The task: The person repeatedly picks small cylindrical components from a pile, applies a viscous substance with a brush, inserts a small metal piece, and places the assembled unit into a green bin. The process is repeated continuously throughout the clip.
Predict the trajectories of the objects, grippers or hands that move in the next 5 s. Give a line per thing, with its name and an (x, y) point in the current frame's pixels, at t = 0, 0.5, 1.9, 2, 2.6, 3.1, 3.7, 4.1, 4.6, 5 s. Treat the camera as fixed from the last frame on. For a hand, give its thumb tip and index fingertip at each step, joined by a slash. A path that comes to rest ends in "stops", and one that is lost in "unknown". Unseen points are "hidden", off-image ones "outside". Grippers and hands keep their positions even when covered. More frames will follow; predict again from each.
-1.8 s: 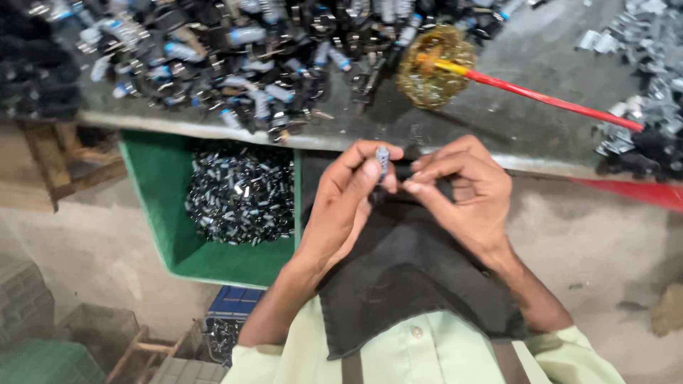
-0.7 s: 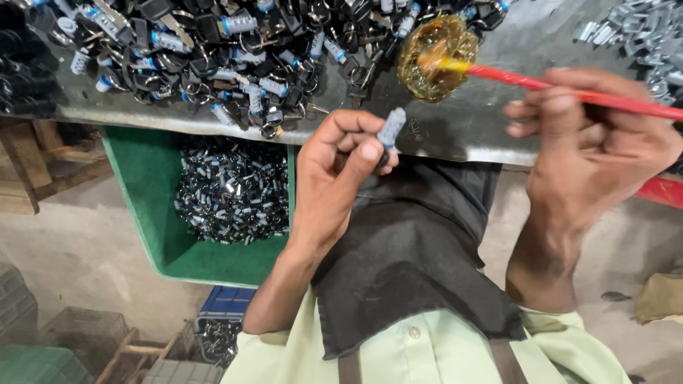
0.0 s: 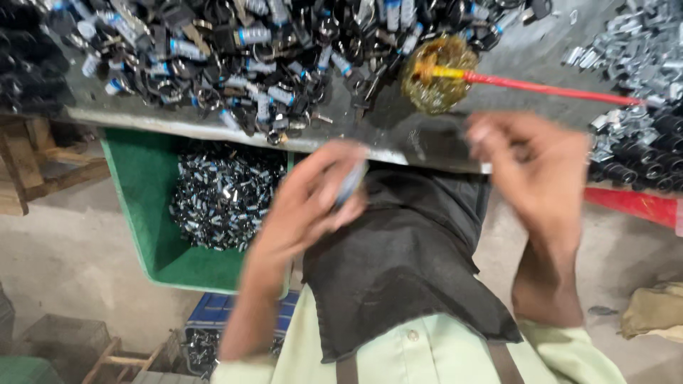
red and yellow brush: (531, 86) (531, 86) (531, 86) (531, 86) (531, 86) (544, 100) (534, 82) stops
gray lock cylinder with keys: (323, 58) (323, 58) (395, 176) (396, 177) (401, 192) (400, 105) hidden hidden hidden hidden
gray lock cylinder with keys: (341, 63) (341, 63) (341, 63) (341, 63) (341, 63) (341, 63) (341, 63) (341, 63) (381, 172) (384, 182)
left hand: (335, 184)/(361, 158) (328, 76)/(306, 72) (383, 183)/(393, 173) (383, 182)/(395, 173) (386, 198)/(399, 180) (380, 118)/(393, 109) (256, 216)/(252, 202) (372, 91)/(349, 76) (371, 183)/(378, 165) (371, 192)/(383, 175)
right hand: (477, 128)/(471, 125) (416, 169)/(417, 146) (403, 185)/(411, 177) (403, 187)/(412, 178) (441, 179)/(460, 138) (561, 101)/(557, 102) (436, 176)/(434, 147) (433, 175)/(429, 157) (392, 187)/(401, 180) (394, 192)/(402, 180)

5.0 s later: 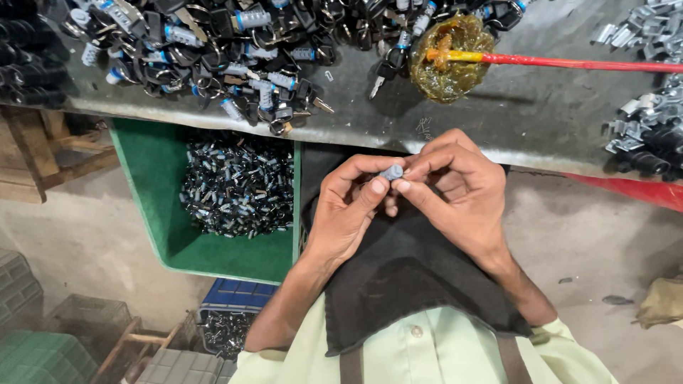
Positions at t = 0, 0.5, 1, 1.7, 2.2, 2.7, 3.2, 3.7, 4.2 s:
red and yellow brush: (555, 63) (569, 67) (568, 79) (542, 83) stops
gray lock cylinder with keys: (392, 174) (405, 102) (400, 111) hidden hidden hidden hidden hidden hidden
gray lock cylinder with keys: (303, 53) (303, 53) (303, 53) (341, 71) (357, 156) (389, 163) (405, 170) (406, 175) (405, 176)
left hand: (379, 183)/(392, 165) (392, 115)/(396, 101) (381, 107)/(401, 100) (322, 80)/(318, 66) (343, 145)/(372, 159) (386, 169)/(400, 152) (396, 177)/(408, 165) (394, 180)/(411, 170) (391, 186)/(400, 166)
right hand: (403, 183)/(412, 171) (588, 77)/(588, 69) (587, 87)/(563, 84) (441, 150)/(432, 127) (430, 162)/(438, 125) (441, 171)/(444, 161) (419, 180)/(426, 173) (418, 184)/(428, 179) (525, 138)/(522, 106)

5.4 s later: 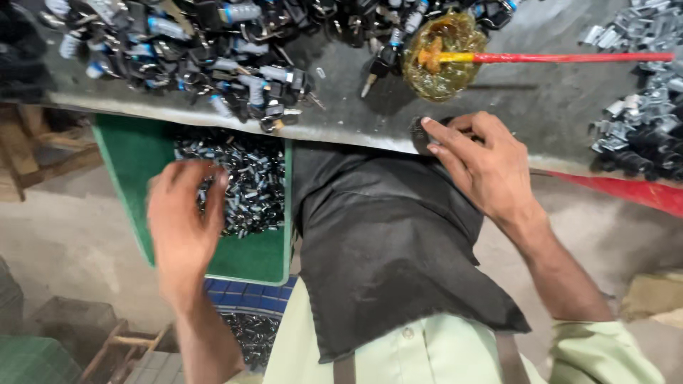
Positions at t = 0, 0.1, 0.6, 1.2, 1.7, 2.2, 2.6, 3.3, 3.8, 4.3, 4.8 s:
red and yellow brush: (549, 58) (549, 58) (549, 58) (549, 58) (549, 58) (549, 58) (549, 58) (556, 95) (534, 68) stops
gray lock cylinder with keys: hidden hidden hidden (350, 88) (377, 163) (388, 171) (391, 160) (396, 88) (311, 197) hidden hidden
gray lock cylinder with keys: hidden hidden hidden hidden (332, 83) (332, 83) (332, 83) (332, 83) (332, 83) (332, 83) (322, 123)
left hand: (237, 176)/(232, 170) (251, 149)/(229, 130) (307, 69)/(299, 45) (347, 99)/(338, 80) (375, 175)/(382, 154) (377, 180)/(392, 164) (375, 175)/(383, 152) (374, 102)/(390, 94) (303, 199)/(325, 178) (329, 111)/(321, 85) (322, 108)/(325, 114)
right hand: (434, 151)/(427, 124) (431, 148)/(426, 120) (430, 163)/(437, 149) (453, 162)/(457, 170) (396, 177)/(406, 169) (405, 181)/(414, 174) (532, 102)/(529, 79) (602, 88)/(589, 91) (471, 135)/(470, 120) (403, 162)/(398, 133) (406, 169)/(413, 161)

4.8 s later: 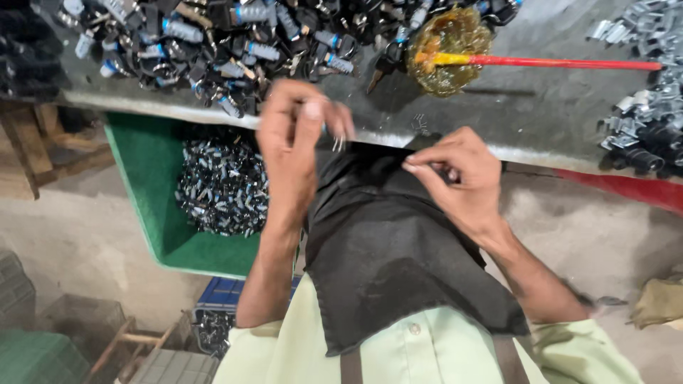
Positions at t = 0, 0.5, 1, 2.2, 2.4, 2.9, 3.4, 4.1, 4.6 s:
red and yellow brush: (540, 63) (540, 63) (540, 63) (540, 63) (540, 63) (553, 105) (558, 57) stops
gray lock cylinder with keys: (329, 119) (385, 165) (371, 132) (404, 191) (394, 152) (405, 98) (285, 213) hidden hidden
gray lock cylinder with keys: (340, 63) (340, 63) (340, 63) (340, 63) (340, 63) (340, 63) (340, 63) (327, 91) (385, 163)
left hand: (328, 105)/(331, 111) (403, 173)/(401, 178) (383, 132)/(382, 131) (393, 193)/(409, 178) (379, 172)/(384, 150) (381, 111)/(400, 103) (283, 210)/(302, 204) (345, 100)/(345, 85) (378, 172)/(388, 153)
right hand: (412, 166)/(419, 158) (410, 183)/(421, 175) (422, 152)/(430, 147) (429, 193)/(442, 155) (544, 76)/(539, 62) (586, 99)/(578, 98) (432, 158)/(430, 131) (401, 154)/(396, 132) (400, 177)/(408, 167)

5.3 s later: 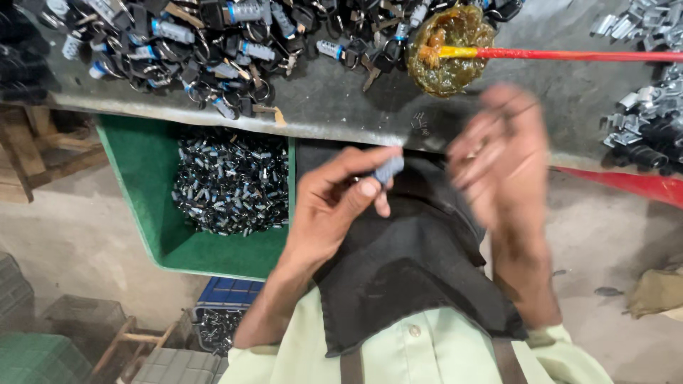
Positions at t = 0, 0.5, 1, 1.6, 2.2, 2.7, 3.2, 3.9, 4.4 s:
red and yellow brush: (553, 54) (562, 86) (560, 54) (560, 54) (560, 54) (560, 54) (571, 66) (562, 39) (562, 39)
gray lock cylinder with keys: (387, 171) (401, 86) (314, 182) hidden hidden hidden hidden hidden hidden
gray lock cylinder with keys: (330, 49) (330, 49) (330, 49) (365, 113) (391, 161) (401, 182) (400, 111) (311, 202) hidden
left hand: (375, 184)/(388, 155) (379, 101)/(394, 91) (298, 180)/(339, 149) (333, 58)/(329, 38) (379, 165)/(398, 151) (391, 181)/(408, 175) (383, 123)/(390, 110) (315, 201)/(328, 181) (373, 79)/(358, 67)
right hand: (472, 132)/(491, 92) (593, 81)/(592, 71) (469, 129)/(467, 109) (407, 156)/(399, 124) (405, 174)/(412, 165) (414, 191)/(435, 167) (585, 81)/(581, 79) (471, 136)/(471, 117) (403, 148)/(412, 115)

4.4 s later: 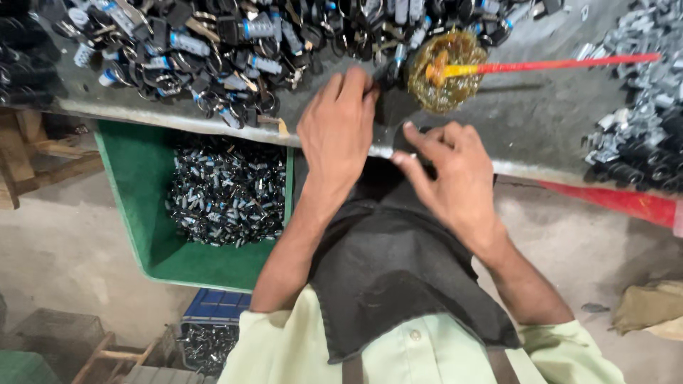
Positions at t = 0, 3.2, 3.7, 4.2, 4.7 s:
gray lock cylinder with keys: (399, 55) hidden hidden hidden (390, 189)
right hand: (400, 161)/(408, 130) (376, 137)/(381, 142) (377, 145)/(382, 150) (423, 176)/(429, 176) (398, 208)/(408, 200)

